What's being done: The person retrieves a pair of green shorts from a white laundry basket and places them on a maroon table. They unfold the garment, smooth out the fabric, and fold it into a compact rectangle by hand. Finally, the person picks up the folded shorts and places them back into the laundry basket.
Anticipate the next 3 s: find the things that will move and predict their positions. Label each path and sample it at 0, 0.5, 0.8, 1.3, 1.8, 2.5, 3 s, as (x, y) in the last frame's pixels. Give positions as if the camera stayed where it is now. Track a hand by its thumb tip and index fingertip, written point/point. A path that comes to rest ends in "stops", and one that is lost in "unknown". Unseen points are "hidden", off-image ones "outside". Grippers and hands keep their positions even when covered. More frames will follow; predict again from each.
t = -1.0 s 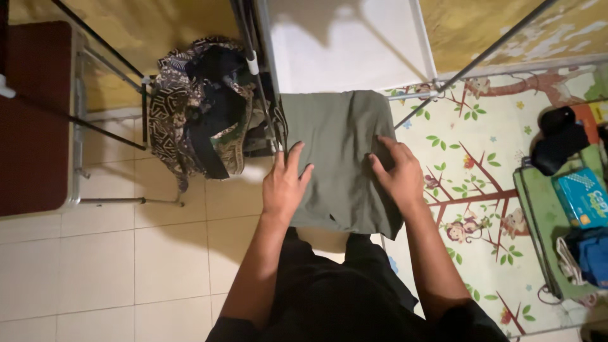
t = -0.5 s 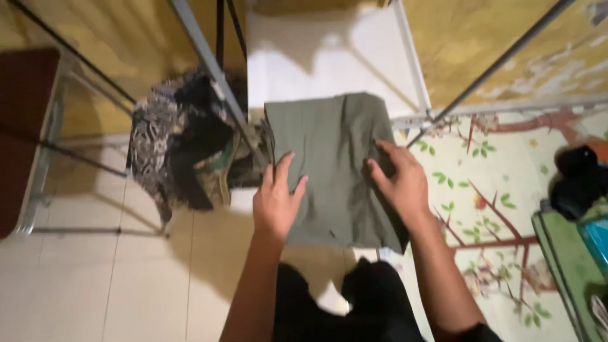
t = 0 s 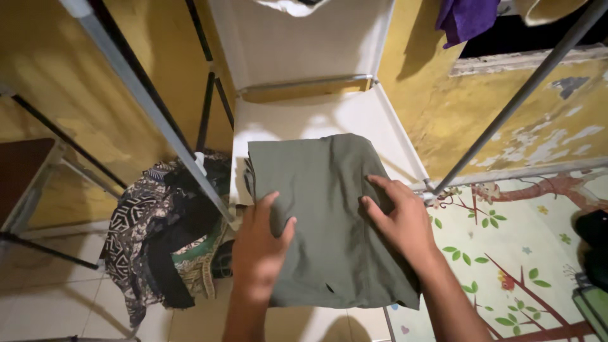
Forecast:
folded olive green shorts: (325, 220) (323, 197) (319, 176) (313, 164) (308, 162) (305, 159) (296, 165)
left hand: (294, 220)/(274, 193) (287, 186)/(271, 160) (283, 165)/(268, 143) (281, 159)/(262, 145) (298, 171)/(281, 149) (300, 196)/(284, 180) (282, 312)/(272, 284)
right hand: (364, 200)/(371, 177) (351, 170)/(357, 150) (344, 150)/(349, 131) (337, 140)/(338, 124) (321, 174)/(326, 149) (319, 190)/(324, 172) (304, 278)/(305, 255)

